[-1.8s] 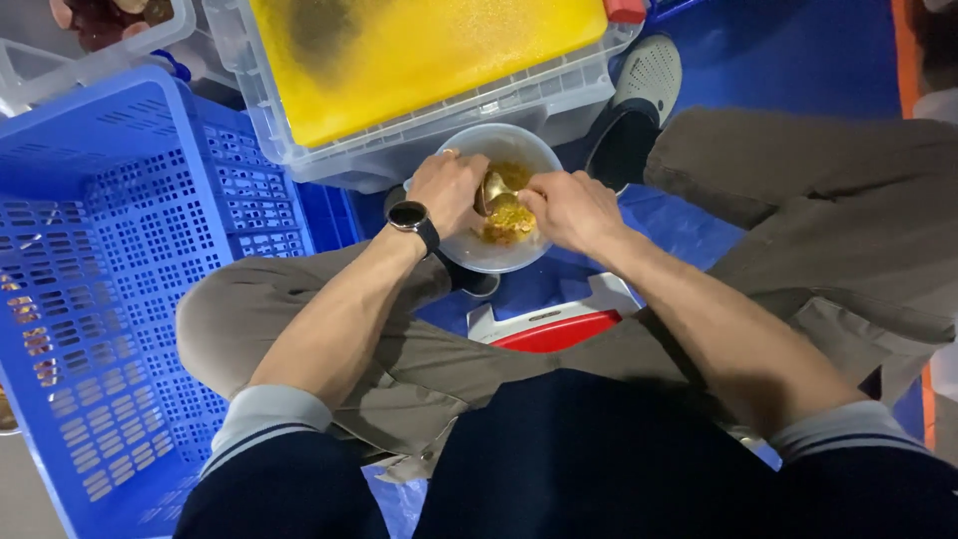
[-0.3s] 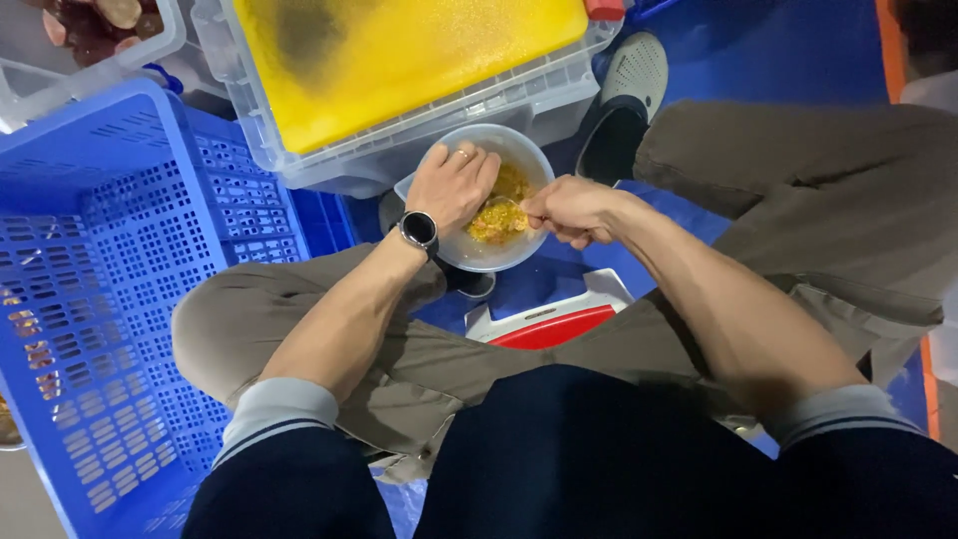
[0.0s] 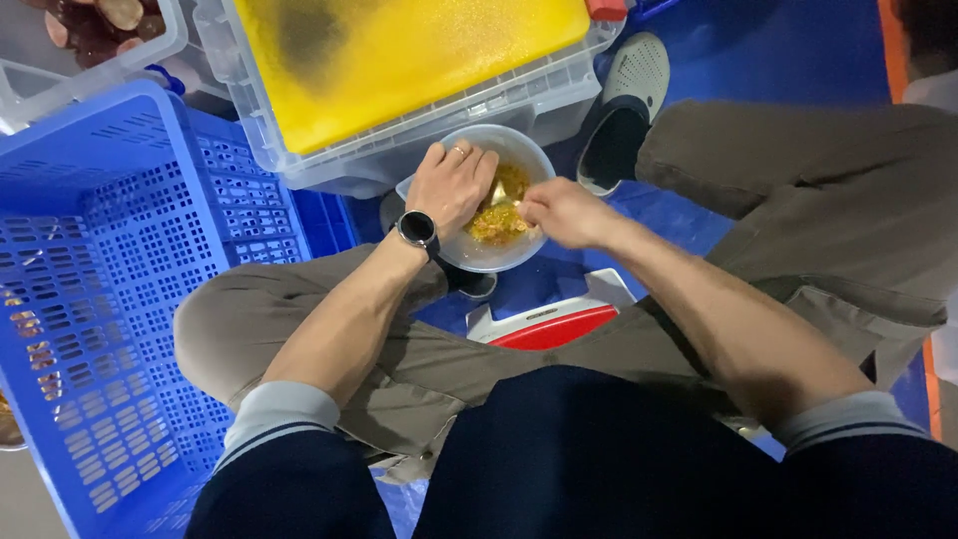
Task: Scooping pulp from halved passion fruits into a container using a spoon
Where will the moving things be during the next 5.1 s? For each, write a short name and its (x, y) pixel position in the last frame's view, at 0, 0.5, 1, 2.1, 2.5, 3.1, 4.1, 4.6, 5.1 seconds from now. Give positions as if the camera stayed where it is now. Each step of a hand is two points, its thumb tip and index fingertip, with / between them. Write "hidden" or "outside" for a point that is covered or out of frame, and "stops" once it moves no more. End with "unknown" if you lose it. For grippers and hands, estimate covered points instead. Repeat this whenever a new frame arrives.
metal spoon: (509, 201) (507, 199) (505, 194) (521, 187) (525, 171) (521, 194) (509, 182) (526, 183) (484, 231)
passion fruit half: (488, 192) (483, 189) (481, 186) (474, 179) (465, 146) hidden hidden hidden hidden
passion fruit half: hidden hidden hidden hidden hidden hidden hidden (487, 65) (461, 217)
left hand: (488, 161)/(487, 159) (489, 229)/(475, 193) (482, 221)/(468, 189) (485, 213)/(476, 161) (479, 184)/(462, 112) (147, 41)/(82, 4) outside (490, 110)/(492, 31) (462, 252)/(471, 200)
right hand: (530, 214)/(533, 231) (538, 216)/(534, 210) (534, 202)/(534, 217) (539, 187)/(551, 201) (548, 182)/(552, 187) (545, 213)/(549, 215) (537, 208)/(532, 210) (549, 199)/(554, 213) (519, 229)/(520, 240)

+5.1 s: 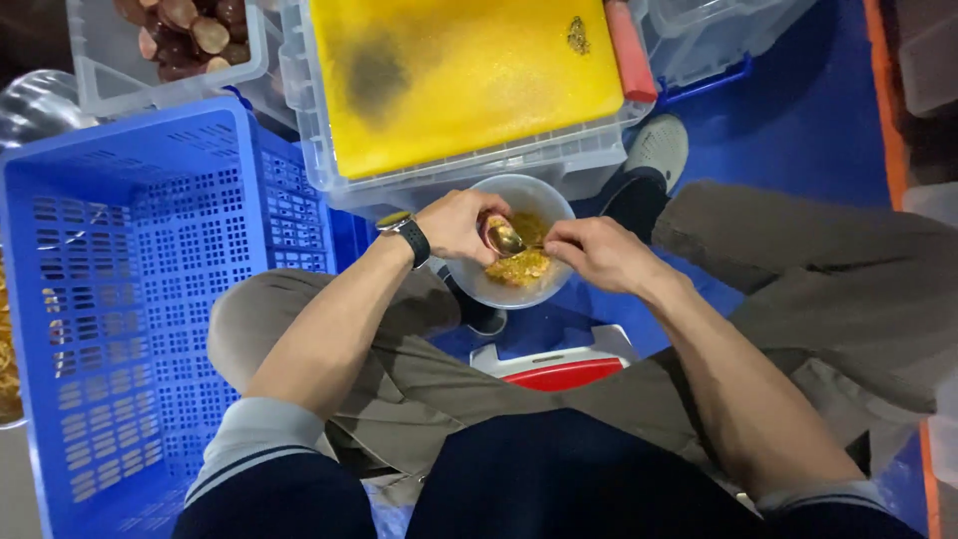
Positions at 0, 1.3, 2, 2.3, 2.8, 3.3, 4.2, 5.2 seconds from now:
left hand: (495, 263)/(507, 219) (510, 251)/(501, 200) (508, 262)/(495, 217) (503, 254)/(492, 213) (504, 261)/(503, 219) (512, 259)/(497, 256) (524, 251)/(509, 248) (504, 247)/(496, 236)

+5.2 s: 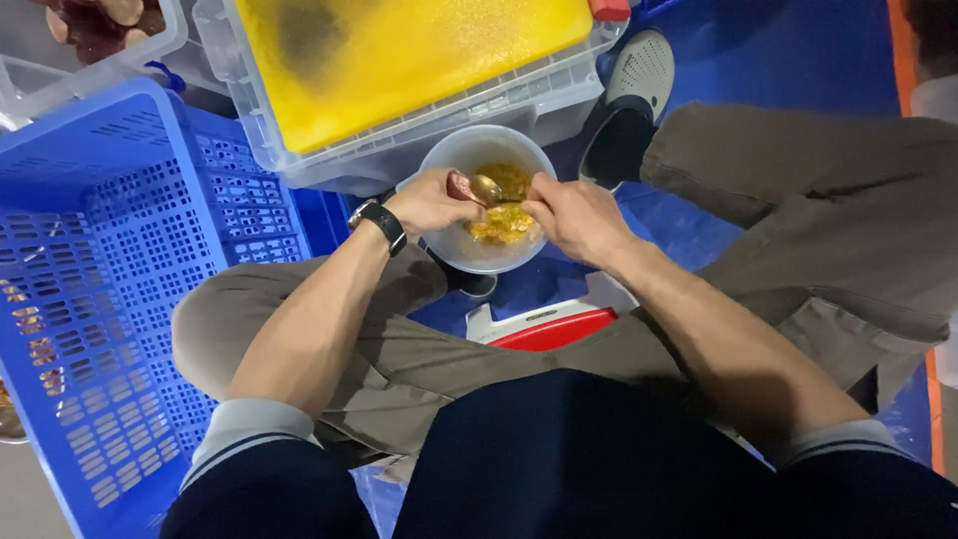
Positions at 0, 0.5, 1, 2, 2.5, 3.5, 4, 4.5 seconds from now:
metal spoon: (500, 195) (504, 194) (510, 196) (487, 222) (475, 224) (495, 232) (505, 236) (523, 251)
passion fruit half: (465, 189) (468, 189) (468, 198) (458, 201) (461, 202) (451, 169) (408, 138) hidden
left hand: (481, 216)/(472, 204) (486, 221)/(478, 204) (477, 228)/(463, 190) (444, 210)/(439, 203) (444, 219)/(435, 203) (440, 203)/(457, 152) (417, 181)/(395, 114) outside
right hand: (526, 204)/(540, 209) (532, 203)/(547, 208) (538, 209)/(544, 216) (510, 220)/(512, 232) (492, 239)/(481, 241) (503, 224)/(503, 232) (534, 229)/(541, 235) (561, 252)/(552, 258)

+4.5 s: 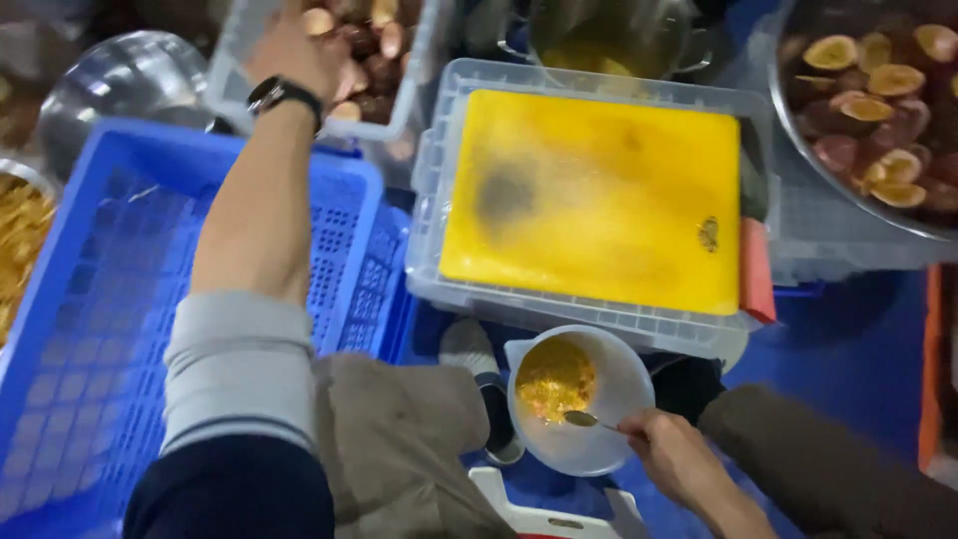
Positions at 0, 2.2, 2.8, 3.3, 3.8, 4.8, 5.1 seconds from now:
metal spoon: (596, 424) (565, 406) (582, 378) (595, 354) (589, 367) (577, 371) (583, 376)
passion fruit half: hidden (949, 131) (549, 296) (547, 325) (546, 332) (558, 350) (561, 350)
left hand: (333, 42)/(311, 8) (941, 164)/outside (568, 337)/(563, 275) (562, 364)/(550, 299) (563, 383)/(564, 317) (541, 376)/(561, 330) (548, 375)/(570, 329)
right hand: (636, 446)/(622, 444) (596, 443)/(583, 428) (612, 408)/(593, 384) (616, 381)/(610, 390) (614, 400)/(602, 421) (597, 402)/(588, 422) (600, 397)/(588, 411)

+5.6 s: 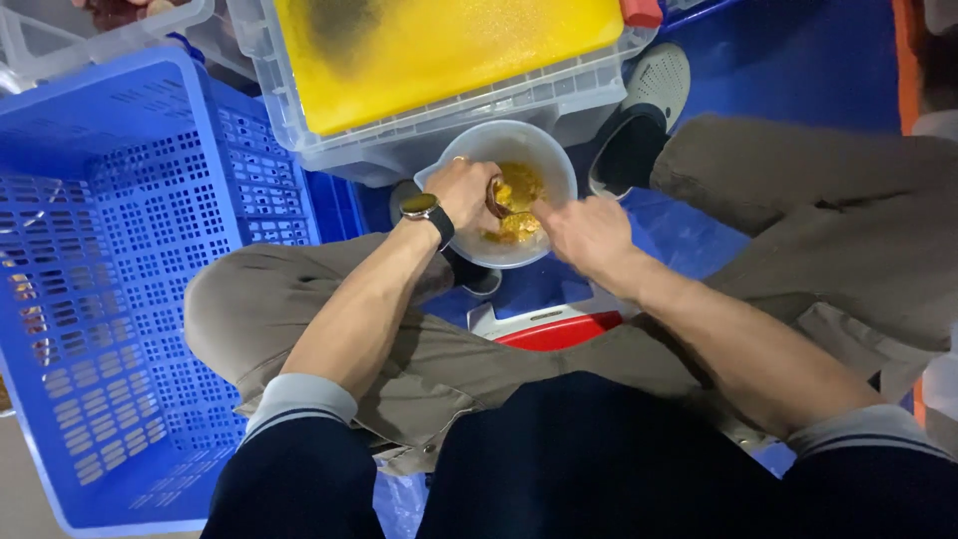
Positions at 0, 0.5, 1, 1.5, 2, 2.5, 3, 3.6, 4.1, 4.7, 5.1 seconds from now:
metal spoon: (518, 207) (515, 203) (519, 200) (519, 202) (523, 203) (527, 200) (527, 203) (509, 211) (495, 217) (507, 196) (479, 225)
passion fruit half: (497, 196) (492, 194) (499, 192) (498, 193) (501, 187) (506, 186) (501, 184) (485, 206) (474, 178) (476, 191) (478, 180)
left hand: (494, 229)/(494, 188) (495, 226)/(486, 196) (494, 226)/(497, 177) (491, 214)/(496, 172) (500, 190)/(505, 168) (502, 172)/(506, 165) (499, 172)/(501, 161) (467, 187)/(472, 186) (470, 214)/(478, 163) (458, 194)/(461, 180) (462, 199)/(469, 164)
right hand: (554, 218)/(549, 223) (557, 216)/(556, 224) (538, 210)/(538, 229) (548, 220)/(539, 238) (542, 212)/(542, 234) (547, 213)/(542, 235) (553, 222)/(548, 241) (499, 244)/(497, 240) (513, 232)/(518, 232) (536, 210)/(529, 212) (501, 244)/(502, 249)

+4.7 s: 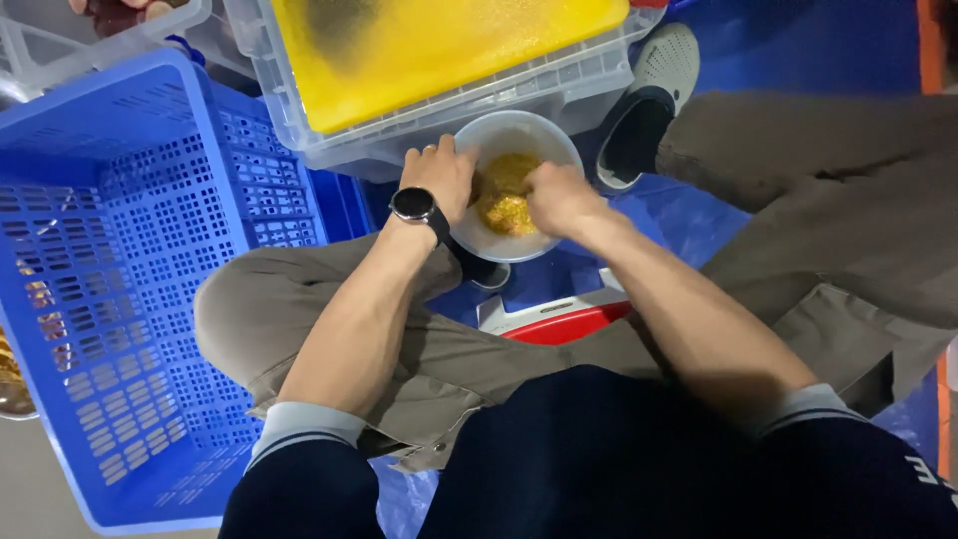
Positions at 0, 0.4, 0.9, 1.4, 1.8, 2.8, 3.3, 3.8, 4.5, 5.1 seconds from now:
metal spoon: (506, 189) (479, 219) (504, 217) (531, 215) (543, 207) (491, 241) (550, 184) (523, 181) (482, 177) (497, 185)
passion fruit half: (474, 184) (475, 173) (476, 145) (258, 59) outside hidden hidden hidden hidden hidden
passion fruit half: hidden hidden hidden hidden hidden hidden hidden (444, 5) (464, 163) (478, 176)
left hand: (456, 188)/(459, 174) (459, 194)/(465, 158) (469, 161)/(471, 115) (272, 86)/(230, 15) outside outside outside outside (454, 126)/(476, 157) (466, 139)/(471, 161)
right hand: (536, 201)/(530, 203) (502, 237)/(504, 243) (500, 207)/(500, 208) (563, 209)/(567, 214) (580, 201)/(578, 210) (560, 257)/(548, 253) (584, 196)/(565, 203) (565, 197)/(546, 194) (516, 180)/(522, 190) (520, 190)/(527, 209)

